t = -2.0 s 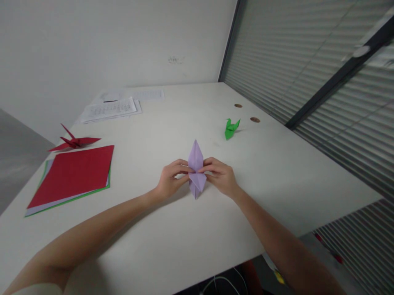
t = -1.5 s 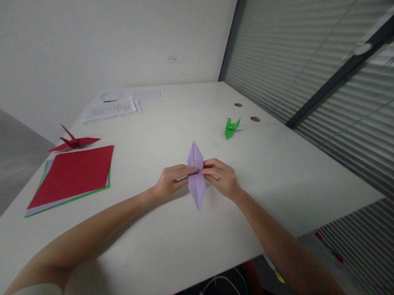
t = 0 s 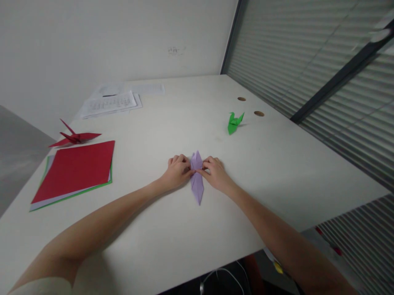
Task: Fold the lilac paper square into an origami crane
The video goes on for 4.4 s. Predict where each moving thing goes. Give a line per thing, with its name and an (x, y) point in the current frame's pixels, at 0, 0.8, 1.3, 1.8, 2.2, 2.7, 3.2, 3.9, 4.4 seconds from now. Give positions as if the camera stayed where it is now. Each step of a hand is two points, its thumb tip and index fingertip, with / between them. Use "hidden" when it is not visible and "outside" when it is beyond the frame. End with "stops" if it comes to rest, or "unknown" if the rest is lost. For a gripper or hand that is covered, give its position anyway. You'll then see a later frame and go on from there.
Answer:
lilac origami paper: (197, 176) (196, 175) (194, 173) (195, 179) (199, 184) (200, 176) stops
left hand: (195, 171)/(189, 174) (194, 169)/(190, 171) (193, 168)/(188, 165) (194, 171)/(201, 164) (196, 181)/(199, 165) (195, 180)/(198, 169) (195, 179)/(199, 174) (194, 173)/(197, 174) (197, 178)/(195, 177)
right hand: (197, 169)/(200, 172) (197, 165)/(201, 169) (196, 164)/(202, 169) (196, 169)/(199, 165) (195, 174)/(196, 168) (203, 173)/(200, 172) (199, 182)/(199, 176) (200, 175)/(198, 171) (200, 175)/(199, 175)

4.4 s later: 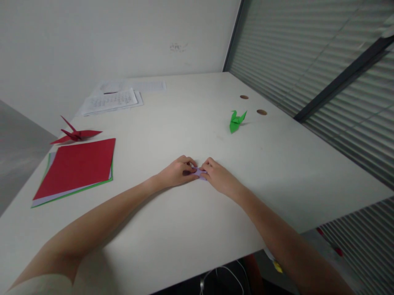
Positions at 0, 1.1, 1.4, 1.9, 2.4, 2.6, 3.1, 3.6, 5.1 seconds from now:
lilac origami paper: (201, 174) (202, 173) (202, 172) (206, 172) (201, 160) (193, 162) (197, 163) (195, 161) (194, 154)
left hand: (198, 176)/(196, 176) (198, 178)/(197, 173) (205, 187)/(204, 182) (202, 184)/(204, 177) (201, 171)/(204, 159) (192, 156)/(194, 154) (192, 163)/(196, 157) (193, 165)/(196, 163) (196, 161)/(195, 161)
right hand: (201, 173)/(200, 173) (203, 196)/(201, 179) (204, 195)/(201, 180) (203, 162)/(203, 164) (199, 160)/(201, 153) (200, 161)/(192, 156) (203, 164)/(194, 165) (202, 165)/(197, 165) (195, 162)/(198, 153)

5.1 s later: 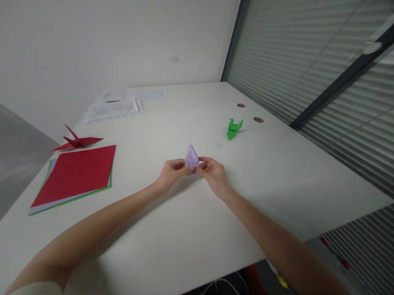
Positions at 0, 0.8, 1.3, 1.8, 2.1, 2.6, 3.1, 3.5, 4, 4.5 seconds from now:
lilac origami paper: (192, 161) (188, 166) (185, 169) (186, 169) (186, 171) (193, 161) (191, 159) (195, 156) (191, 160) (192, 161)
left hand: (195, 167)/(194, 167) (194, 167)/(191, 171) (193, 166)/(189, 172) (191, 163)/(193, 167) (182, 152)/(191, 159) (196, 176)/(192, 171) (195, 169)/(190, 168) (197, 170)/(197, 170) (191, 169)/(186, 163) (195, 171)/(189, 166)
right hand: (194, 169)/(196, 160) (187, 177)/(197, 181) (186, 179)/(196, 182) (182, 182)/(189, 185) (183, 184)/(190, 186) (197, 174)/(195, 180) (197, 165)/(199, 166) (195, 168)/(198, 168) stops

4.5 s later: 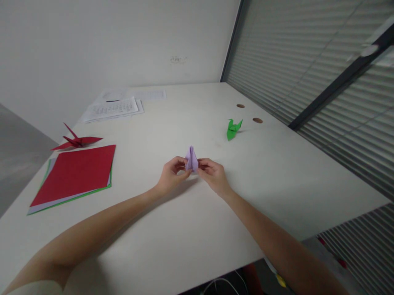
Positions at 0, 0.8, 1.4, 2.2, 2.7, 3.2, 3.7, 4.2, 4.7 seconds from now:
lilac origami paper: (191, 161) (191, 162) (193, 167) (193, 171) (194, 177) (196, 181) (197, 177) (194, 170) (195, 168)
left hand: (195, 171)/(188, 166) (190, 163)/(188, 161) (191, 167)/(187, 160) (188, 164)/(188, 163) (191, 166)/(188, 165) (194, 168)/(193, 170) (199, 178)/(194, 179) (200, 178)/(197, 177) (199, 178)/(199, 179)
right hand: (195, 169)/(196, 167) (193, 173)/(192, 168) (194, 170)/(198, 157) (193, 172)/(196, 171) (193, 171)/(196, 173) (194, 169)/(197, 175) (199, 164)/(200, 167) (199, 162)/(199, 164) (195, 167)/(202, 173)

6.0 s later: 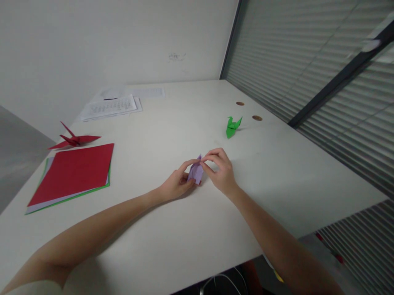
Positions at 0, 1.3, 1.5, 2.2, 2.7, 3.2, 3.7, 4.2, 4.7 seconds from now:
left hand: (197, 182)/(197, 161) (198, 179)/(199, 175) (197, 178)/(201, 174) (189, 172)/(195, 162) (192, 172)/(194, 157) (192, 170)/(195, 157) (194, 175)/(195, 158) (194, 174)/(195, 157) (189, 165)/(194, 158)
right hand: (203, 161)/(201, 162) (191, 174)/(195, 176) (193, 170)/(199, 176) (196, 172)/(188, 172) (195, 169)/(194, 166) (192, 171)/(199, 163) (193, 170)/(197, 162) stops

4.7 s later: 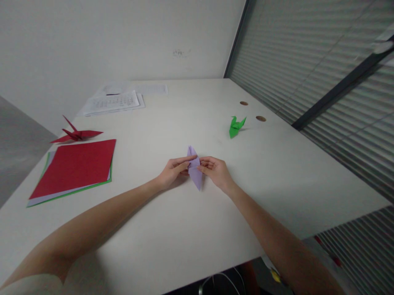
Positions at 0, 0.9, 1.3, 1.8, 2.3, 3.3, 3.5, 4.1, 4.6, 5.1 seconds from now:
lilac origami paper: (195, 168) (195, 165) (195, 164) (195, 165) (194, 167) (193, 155) (192, 155) (196, 163) stops
left hand: (191, 163)/(196, 156) (194, 169)/(182, 143) (197, 169)/(195, 160) (194, 166)/(192, 169) (196, 168)/(190, 171) (194, 166)/(191, 160) (193, 164)/(188, 157) (196, 169)/(191, 153) stops
right hand: (196, 168)/(197, 162) (196, 167)/(198, 159) (196, 165)/(199, 158) (196, 166)/(198, 162) (194, 167)/(197, 169) (195, 169)/(193, 166) (194, 171)/(190, 163) (199, 163)/(202, 154) (201, 161)/(200, 153) (203, 159)/(202, 157)

